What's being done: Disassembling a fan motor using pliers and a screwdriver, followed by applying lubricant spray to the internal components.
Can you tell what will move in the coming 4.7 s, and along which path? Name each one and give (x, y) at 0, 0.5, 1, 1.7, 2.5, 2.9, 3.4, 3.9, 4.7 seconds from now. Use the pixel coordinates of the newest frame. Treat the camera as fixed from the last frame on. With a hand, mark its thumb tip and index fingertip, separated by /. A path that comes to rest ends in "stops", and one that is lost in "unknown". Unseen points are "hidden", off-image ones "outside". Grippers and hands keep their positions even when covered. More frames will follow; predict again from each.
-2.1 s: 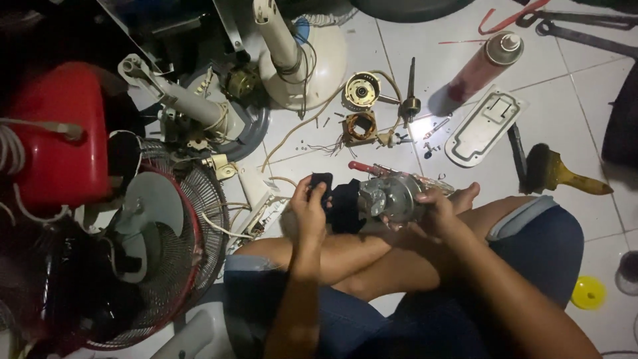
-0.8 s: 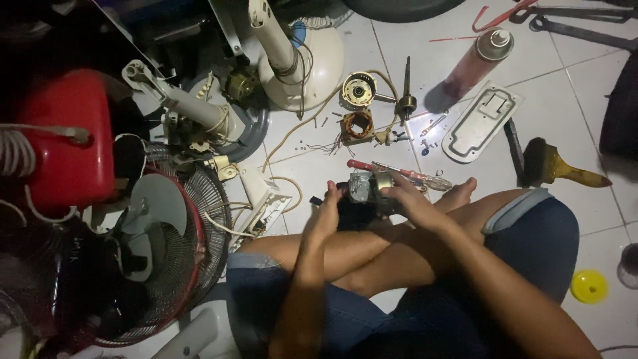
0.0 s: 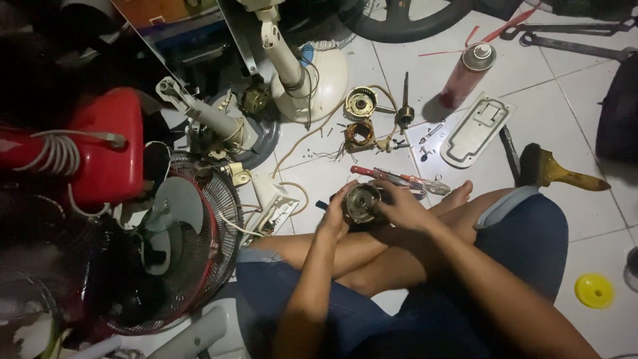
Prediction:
round metal motor end housing: (362, 202) (375, 195) (371, 204) (363, 209) (347, 195) (327, 199) (321, 198) (346, 191) (348, 198)
black cloth rag: (365, 226) (358, 213) (352, 220) stops
small red-handled screwdriver: hidden hidden hidden (402, 194) (396, 191) (382, 194) (384, 193) (360, 218) (350, 225)
left hand: (345, 183)/(355, 178) (360, 232)/(347, 206) (338, 204)/(341, 204) (348, 197)/(348, 198) (327, 185)/(331, 181) (306, 190)/(321, 180) (294, 186)/(305, 186) (324, 184)/(337, 181) (330, 188)/(335, 185)
right hand: (374, 205)/(372, 185) (394, 195)/(389, 182) (389, 202)/(383, 187) (378, 209)/(375, 202) (397, 192)/(407, 187) (403, 195)/(401, 189) (391, 207)/(398, 202) (371, 233)/(369, 217) (350, 243)/(352, 221)

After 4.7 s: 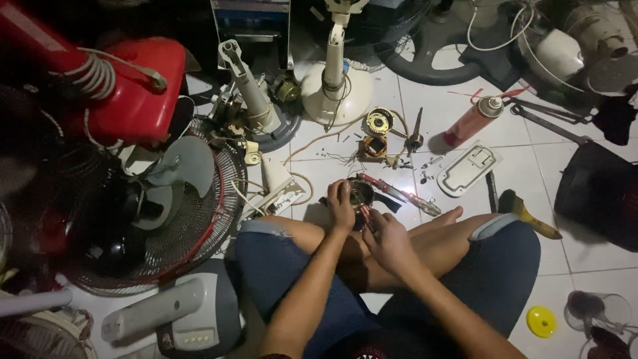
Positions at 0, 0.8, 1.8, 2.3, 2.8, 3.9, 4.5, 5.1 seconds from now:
small red-handled screwdriver: (367, 215) (418, 204) (384, 201) stops
red lubricant spray can: (472, 122) (472, 122) (466, 118) (473, 119) (492, 198) (395, 230) (384, 230) (382, 230)
left hand: (346, 184)/(348, 183) (338, 178)/(339, 182) (336, 182)/(341, 186) (340, 180)/(349, 184) (343, 172)/(340, 183) (338, 173)/(340, 182) stops
right hand: (365, 231)/(370, 212) (421, 215)/(425, 206) (460, 127)/(498, 106) (478, 112)/(483, 101) (472, 218)/(490, 186) (376, 221)/(396, 192) (367, 222)/(383, 192) (367, 224)/(384, 194)

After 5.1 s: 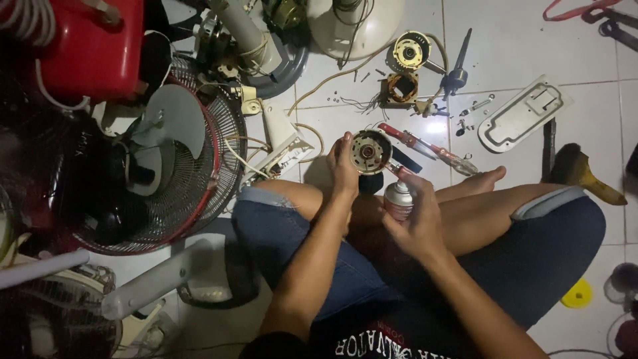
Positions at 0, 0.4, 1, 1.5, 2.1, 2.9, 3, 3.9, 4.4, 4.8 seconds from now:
right hand: (377, 209)/(403, 174) (378, 206)/(405, 173) (378, 205)/(407, 174) (379, 204)/(408, 173) (371, 217)/(387, 181) (373, 209)/(398, 178) stops

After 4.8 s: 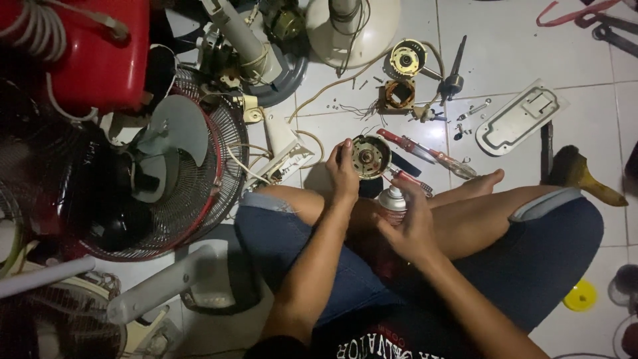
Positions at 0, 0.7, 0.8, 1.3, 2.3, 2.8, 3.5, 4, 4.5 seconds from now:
red lubricant spray can: (390, 221) (388, 222) (390, 222) (395, 220) (393, 223) (398, 223) (403, 225) (412, 234) (450, 213)
right hand: (374, 214)/(396, 182) (372, 214)/(394, 181) (372, 214)/(396, 180) (377, 209)/(405, 178) (375, 208)/(403, 178) (377, 209)/(406, 176) (383, 210)/(412, 177) (397, 216)/(412, 177) (435, 196)/(463, 156)

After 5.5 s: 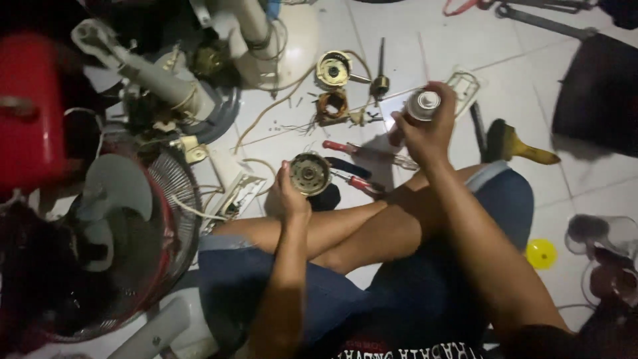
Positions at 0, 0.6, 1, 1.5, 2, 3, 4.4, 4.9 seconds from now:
red lubricant spray can: (414, 118) (404, 131) (400, 138) stops
red-handled pliers: (346, 149) (346, 149) (346, 149) (339, 155) (363, 132) (343, 170) (354, 157) (355, 156)
left hand: (284, 164)/(293, 162) (280, 166)/(287, 166) (278, 162)/(280, 163) (281, 168)/(287, 167) (288, 168)/(293, 167) stops
right hand: (396, 118)/(427, 89) (391, 127)/(421, 105) (439, 129)/(475, 109) (352, 172)/(344, 149) (354, 145)/(357, 139) (342, 169)/(347, 161) (352, 158)/(354, 152) (357, 153)/(358, 148)

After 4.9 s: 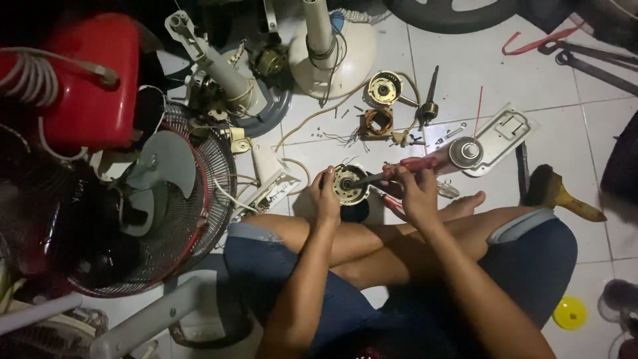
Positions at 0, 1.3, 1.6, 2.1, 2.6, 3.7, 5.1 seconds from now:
round metal motor end housing: (349, 183) (331, 180) (332, 180) (346, 185) (348, 187) (362, 204) (358, 192)
red-handled pliers: (397, 171) (386, 171) (395, 168) (392, 181) (384, 181) (385, 172) (393, 174)
left hand: (332, 169)/(338, 171) (310, 167)/(318, 174) (312, 167)/(319, 172) (329, 170)/(333, 172) (330, 170)/(335, 172) (360, 179)/(358, 185) (350, 175)/(350, 176)
right hand: (402, 168)/(404, 163) (384, 173)/(390, 166) (393, 167)/(398, 163) (384, 180)/(393, 176) (377, 182)/(385, 175) (384, 178)/(381, 169) (379, 184)/(389, 175)

